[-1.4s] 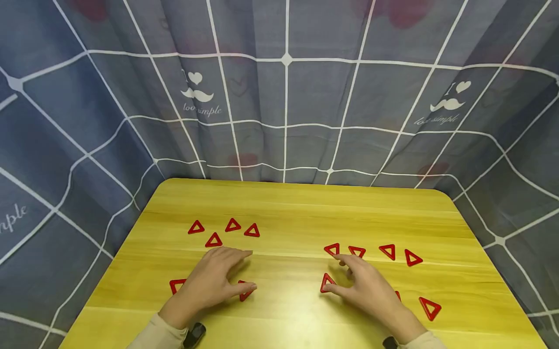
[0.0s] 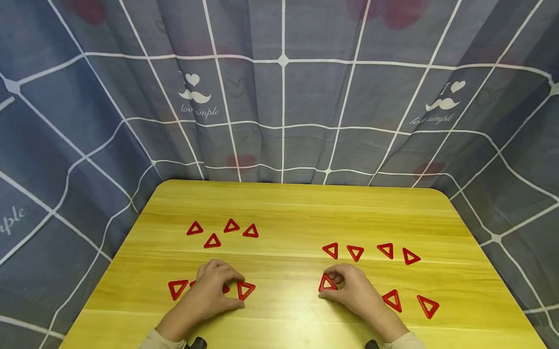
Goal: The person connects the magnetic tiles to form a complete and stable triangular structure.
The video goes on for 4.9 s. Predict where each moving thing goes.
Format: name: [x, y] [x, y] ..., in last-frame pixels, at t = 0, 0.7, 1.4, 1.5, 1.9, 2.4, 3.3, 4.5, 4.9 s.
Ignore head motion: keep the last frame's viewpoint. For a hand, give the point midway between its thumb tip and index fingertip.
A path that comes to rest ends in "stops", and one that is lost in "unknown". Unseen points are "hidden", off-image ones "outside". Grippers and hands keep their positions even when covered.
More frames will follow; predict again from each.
red triangular magnetic tile: [245, 289] [249, 290] [270, 283] [275, 284] [284, 286] [286, 284] stops
left hand: [242, 298] [245, 298] [266, 288] [271, 287] [281, 287] stops

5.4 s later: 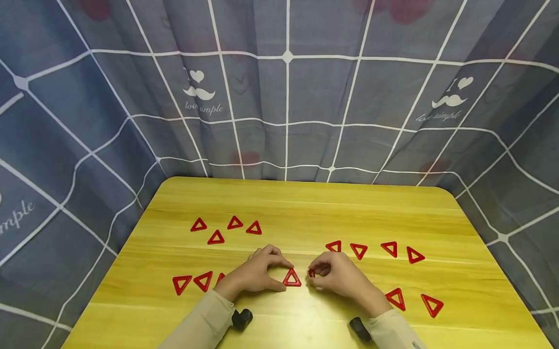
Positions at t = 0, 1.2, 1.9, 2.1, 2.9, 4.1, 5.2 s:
red triangular magnetic tile: [312, 273] [297, 273] [296, 276] [296, 276] [293, 274] [293, 279] [292, 278]
right hand: [307, 281] [293, 280] [297, 284] [297, 284] [299, 281] [327, 276] [356, 298]

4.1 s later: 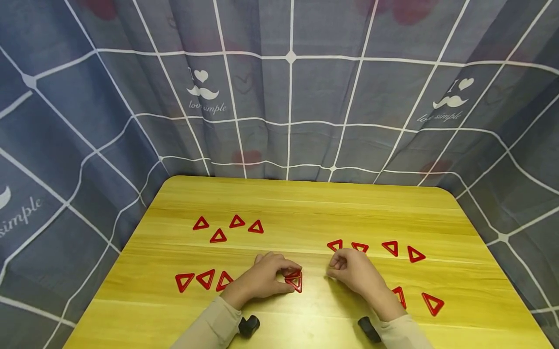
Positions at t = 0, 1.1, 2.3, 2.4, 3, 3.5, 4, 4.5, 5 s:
red triangular magnetic tile: hidden [362, 288] [346, 279] [342, 277] [318, 276] [306, 277] [302, 277] stops
right hand: [328, 274] [358, 296] [342, 285] [338, 283] [314, 282] [301, 284] stops

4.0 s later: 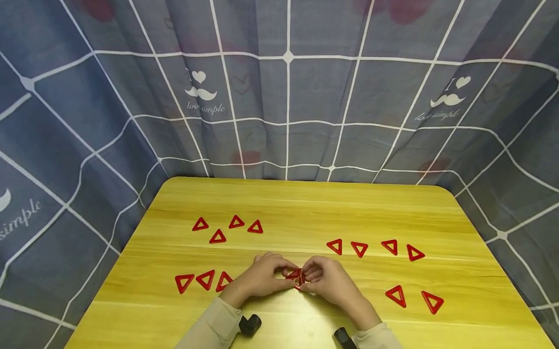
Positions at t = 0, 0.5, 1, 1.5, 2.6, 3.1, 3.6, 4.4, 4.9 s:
red triangular magnetic tile: [397, 296] [397, 296] [397, 296] [397, 296] [397, 296] [396, 293] [394, 293] [365, 279] [339, 277]
right hand: [298, 284] [298, 287] [301, 287] [306, 279] [372, 294] [395, 301] [393, 300] [361, 284] [336, 282]

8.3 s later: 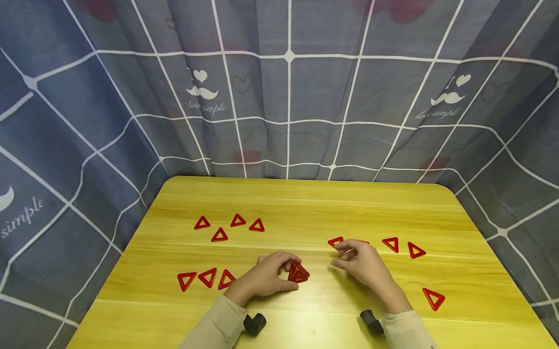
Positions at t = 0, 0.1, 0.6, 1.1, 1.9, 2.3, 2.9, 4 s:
red triangular magnetic tile: [298, 277] [297, 277] [298, 277] [296, 274] [277, 253] stops
red triangular magnetic tile: [293, 272] [294, 272] [294, 272] [292, 269] [273, 250] stops
red triangular magnetic tile: [298, 269] [298, 268] [298, 268] [296, 265] [277, 248] stops
red triangular magnetic tile: [302, 273] [302, 273] [302, 273] [301, 270] [281, 251] stops
left hand: [298, 278] [299, 277] [299, 277] [297, 275] [277, 254] [264, 252] [227, 280] [228, 287]
right hand: [332, 259] [336, 255] [335, 247] stops

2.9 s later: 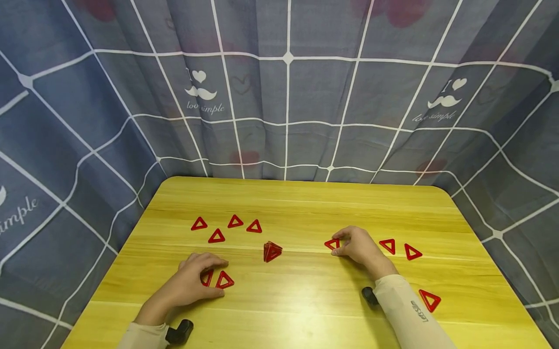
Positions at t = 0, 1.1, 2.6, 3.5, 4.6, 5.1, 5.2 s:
red triangular magnetic tile: [224, 280] [226, 282] [299, 285] stops
left hand: [224, 281] [225, 288] [299, 289] stops

